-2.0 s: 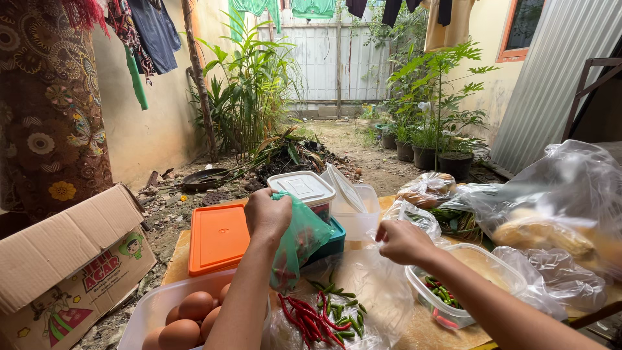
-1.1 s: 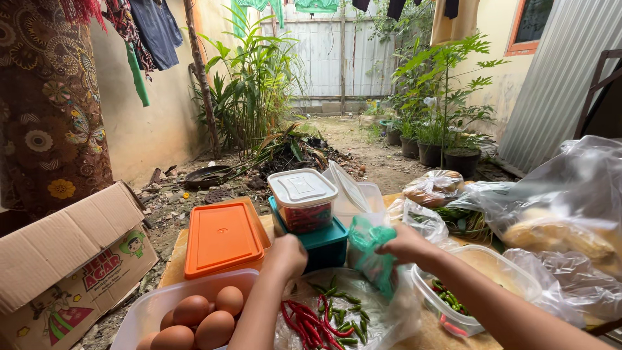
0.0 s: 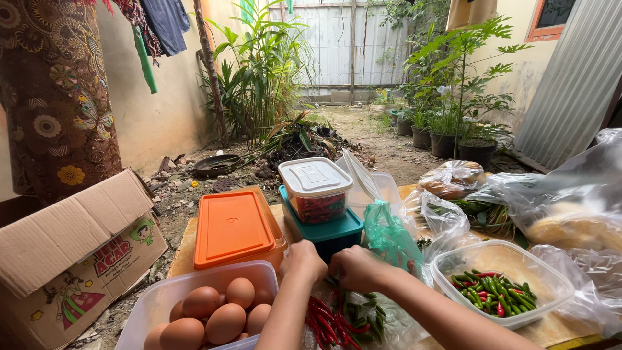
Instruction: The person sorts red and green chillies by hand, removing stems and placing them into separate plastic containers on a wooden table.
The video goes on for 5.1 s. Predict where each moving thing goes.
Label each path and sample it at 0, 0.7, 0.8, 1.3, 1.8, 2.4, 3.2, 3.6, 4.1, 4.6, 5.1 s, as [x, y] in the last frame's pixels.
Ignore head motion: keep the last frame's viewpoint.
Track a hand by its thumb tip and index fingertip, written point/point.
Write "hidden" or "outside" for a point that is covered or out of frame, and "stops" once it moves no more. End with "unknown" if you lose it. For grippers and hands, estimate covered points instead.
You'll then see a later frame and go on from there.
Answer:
small pile of green chillies: [363, 313] [362, 313] [364, 315] [364, 315] [364, 315] [374, 320] hidden hidden [353, 310] [353, 310] [348, 310]
left hand: [320, 268]/[309, 259] [323, 287]/[317, 278] [318, 271]/[316, 261] [343, 298]/[344, 288] [336, 301]/[340, 289] [362, 315]/[362, 301] [360, 326]/[364, 312] [367, 318]/[368, 310] [325, 278]/[326, 274] [317, 292]/[321, 282] [319, 290]/[326, 282]
right hand: [342, 281]/[336, 275] [340, 291]/[335, 289] [349, 276]/[343, 273] [352, 267]/[350, 258] [360, 292]/[352, 284] [377, 297]/[374, 295] [376, 311]/[379, 304] [381, 313]/[380, 305] [363, 286]/[355, 281] [380, 298]/[378, 299] [369, 331]/[364, 322]

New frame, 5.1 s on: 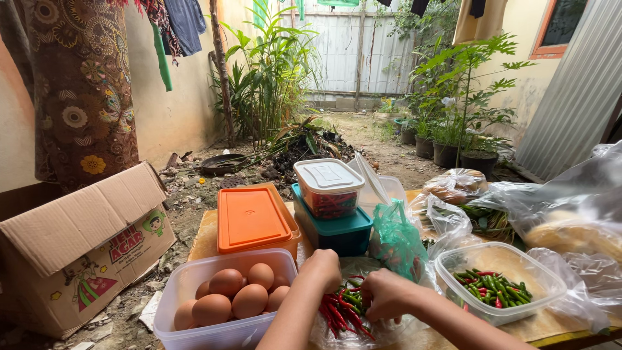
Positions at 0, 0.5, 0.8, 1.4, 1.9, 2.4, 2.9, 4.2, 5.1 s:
left hand: [328, 279]/[334, 273] [332, 269]/[335, 263] [328, 275]/[332, 269] [328, 283]/[327, 272] [334, 284]/[341, 280] [333, 277]/[341, 276] [330, 272]/[337, 272] [392, 216]/[361, 207] [364, 228]/[363, 233]
right hand: [373, 317]/[369, 310] [351, 291]/[350, 286] [364, 268]/[359, 270] [347, 289]/[356, 287] [359, 296]/[353, 288] [365, 297]/[364, 293] [367, 294]/[367, 293] [462, 234]/[461, 233] [400, 235]/[396, 225]

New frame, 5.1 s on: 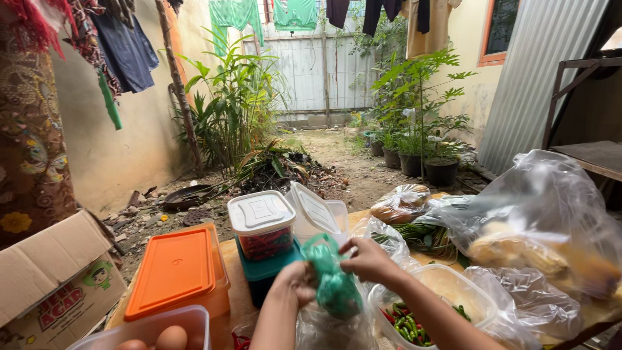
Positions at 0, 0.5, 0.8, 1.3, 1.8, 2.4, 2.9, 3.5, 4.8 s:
green plastic bag of red chillies: [331, 276] [320, 313] [319, 327] [324, 309] [312, 321] stops
handful of small red chillies: hidden hidden hidden hidden [318, 297] [326, 269] [311, 301] [290, 329] [298, 290]
left hand: [312, 260]/[315, 264] [287, 288]/[300, 276] [311, 279]/[314, 272] [340, 344]/[306, 279] [318, 328]/[306, 303] [324, 274]/[324, 273] [316, 297]/[315, 300] [295, 322]/[294, 322] [297, 277]/[300, 279]
right hand: [343, 267]/[342, 255] [376, 306]/[372, 294] [331, 286]/[328, 282] [353, 332]/[334, 267] [323, 295]/[317, 292] [327, 262]/[328, 269] [320, 276]/[320, 276] [322, 323]/[328, 316] [310, 312]/[312, 309]

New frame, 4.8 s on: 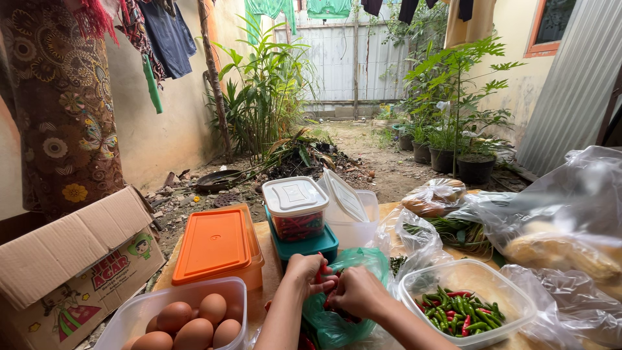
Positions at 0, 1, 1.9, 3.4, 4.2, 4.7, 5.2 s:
handful of small red chillies: [325, 274] [343, 267] [329, 246] [350, 284] [350, 267] [356, 265] [354, 262]
left hand: [323, 262]/[327, 264] [355, 272]/[352, 271] [337, 250]/[332, 248] [340, 295]/[338, 284] [350, 255]/[350, 259] [354, 252]/[356, 256] [360, 260]/[359, 259]
right hand: [337, 295]/[339, 293] [354, 262]/[355, 266] [350, 265]/[347, 266] [364, 293]/[366, 291] [358, 260]/[360, 263] [370, 261]/[364, 265] [368, 252]/[365, 259]

